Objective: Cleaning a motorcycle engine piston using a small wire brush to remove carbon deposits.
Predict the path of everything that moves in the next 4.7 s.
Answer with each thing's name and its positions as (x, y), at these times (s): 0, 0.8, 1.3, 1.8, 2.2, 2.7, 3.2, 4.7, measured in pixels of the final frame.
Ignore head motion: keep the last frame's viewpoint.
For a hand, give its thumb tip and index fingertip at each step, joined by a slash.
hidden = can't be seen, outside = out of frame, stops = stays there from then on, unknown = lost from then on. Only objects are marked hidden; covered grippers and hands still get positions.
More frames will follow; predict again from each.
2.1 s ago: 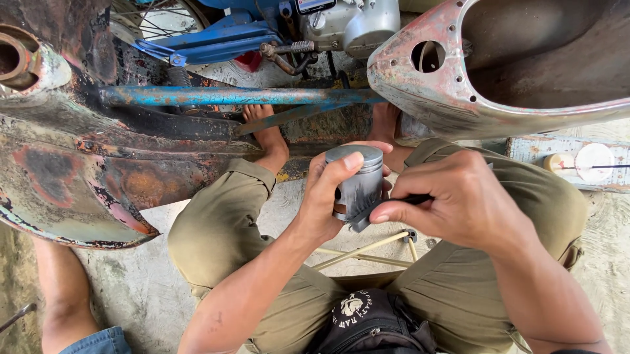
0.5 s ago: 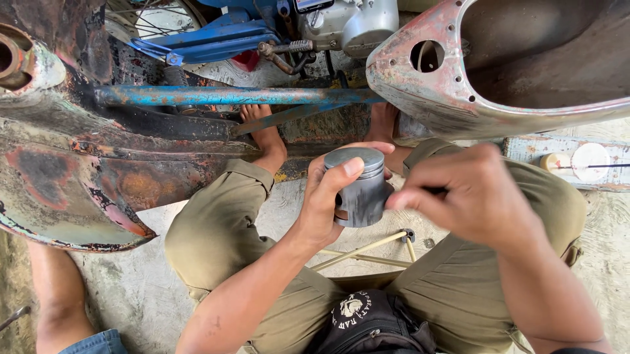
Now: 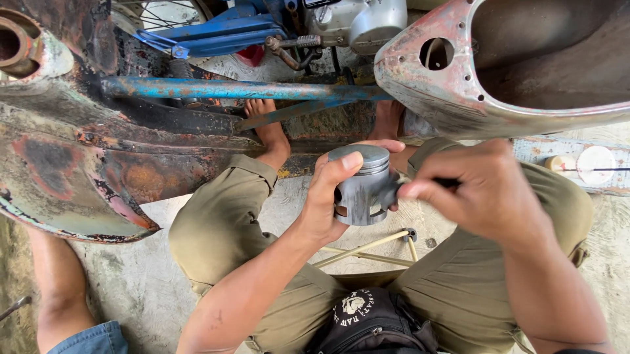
gray metal piston: (360, 186) (362, 187) (361, 180) (361, 178) (364, 178) (349, 171) (338, 168) (359, 181)
small black wire brush: (433, 183) (433, 188) (431, 170) (413, 205) (428, 190) (411, 187) (411, 185) (421, 180)
left hand: (359, 159)/(401, 151) (354, 159)/(395, 148) (356, 143)/(389, 133) (368, 151)/(381, 148) (367, 150)/(388, 144) (343, 157)/(353, 131) (334, 159)/(341, 131) (353, 158)/(375, 143)
right hand: (400, 192)/(417, 196) (401, 196)/(423, 202) (403, 181)/(423, 187) (389, 212)/(414, 212) (394, 199)/(432, 202) (387, 185)/(426, 209) (386, 180)/(410, 205) (395, 181)/(424, 203)

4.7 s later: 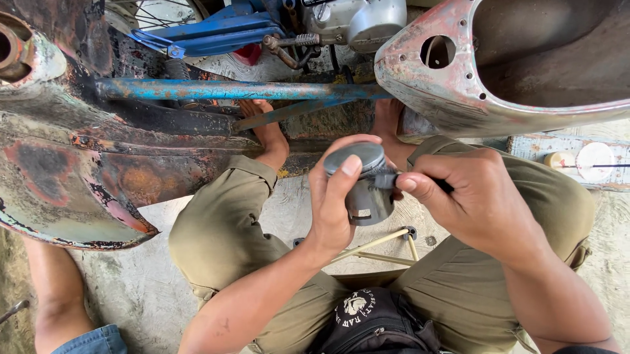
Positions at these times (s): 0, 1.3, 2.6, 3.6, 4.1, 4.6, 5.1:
gray metal piston: (362, 183) (371, 188) (370, 186) (373, 186) (374, 187) (371, 183) (373, 189)
small black wire brush: (425, 182) (443, 175) (441, 183) (436, 193) (435, 193) (473, 161) (434, 188)
left hand: (356, 160)/(378, 144) (370, 159)/(397, 158) (377, 157)/(380, 158) (372, 155)/(395, 159) (372, 152)/(381, 168) (358, 143)/(400, 152) (372, 154)/(399, 163)
right hand: (399, 183)/(428, 204) (413, 190)/(462, 202) (410, 190)/(450, 200) (406, 199)/(447, 209) (411, 196)/(434, 209) (450, 162)/(446, 167) (416, 195)/(449, 205)

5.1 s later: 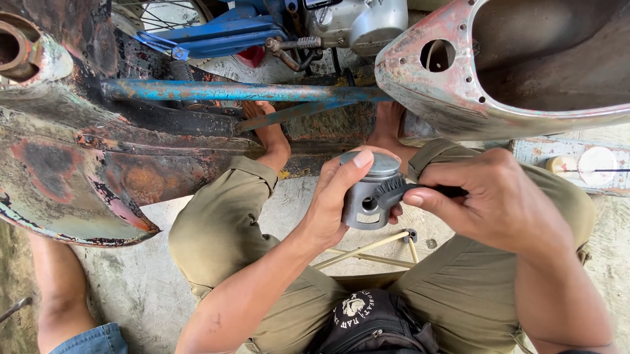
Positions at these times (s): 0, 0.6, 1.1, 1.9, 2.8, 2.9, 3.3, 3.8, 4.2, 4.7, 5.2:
small black wire brush: (429, 190) (424, 208) (441, 177) (423, 204) (416, 207) (430, 194) (435, 193) (427, 207) (437, 197) (419, 212) (445, 187)
right hand: (411, 196)/(444, 206) (402, 213)/(436, 223) (415, 190)/(441, 203) (402, 218)/(432, 214) (397, 221)/(426, 218) (408, 209)/(438, 209) (410, 212)/(449, 212) (407, 223)/(443, 218) (415, 212)/(446, 210) (404, 226)/(435, 221) (420, 204)/(442, 201)

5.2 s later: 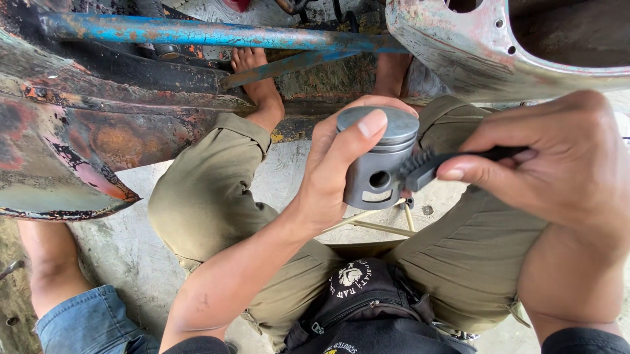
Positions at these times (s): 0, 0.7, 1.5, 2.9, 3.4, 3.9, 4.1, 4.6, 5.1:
small black wire brush: (467, 156) (465, 158) (454, 172) (437, 178) (463, 160) (465, 154) (458, 161) (451, 161) (460, 156)
left hand: (382, 119)/(414, 121) (386, 120)/(413, 120) (397, 134)/(417, 126) (389, 123)/(411, 119) stops
right hand: (436, 175)/(461, 172) (436, 176)/(460, 177) (435, 181)/(458, 182) (418, 189)/(440, 189) (431, 172)/(461, 172) (433, 171)/(462, 174) (430, 176)/(459, 175) (426, 175)/(453, 176) (430, 170)/(458, 173)

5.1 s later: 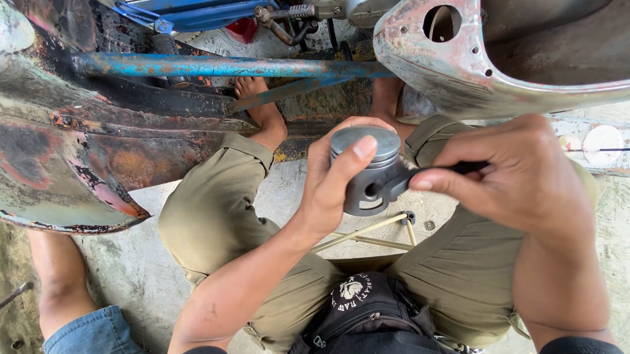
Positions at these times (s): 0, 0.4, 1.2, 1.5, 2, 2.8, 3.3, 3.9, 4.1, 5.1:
small black wire brush: (440, 169) (449, 162) (435, 177) (453, 162) (428, 180) (443, 161) (428, 178) (430, 180) (441, 173) (425, 180)
right hand: (413, 182)/(440, 184) (424, 171)/(452, 175) (413, 192)/(436, 193) (423, 177)/(448, 179) (407, 190)/(435, 191) (415, 174)/(437, 177) (406, 188)/(435, 190) (409, 193)/(436, 193) (415, 188)/(443, 189) (406, 190)/(432, 191)

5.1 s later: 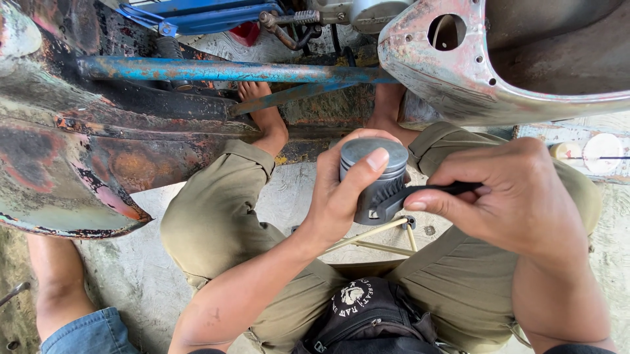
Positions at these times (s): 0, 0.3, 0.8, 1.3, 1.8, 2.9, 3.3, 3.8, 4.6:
small black wire brush: (431, 189) (431, 189) (443, 177) (436, 183) (429, 186) (440, 180) (441, 180) (434, 185) (429, 188)

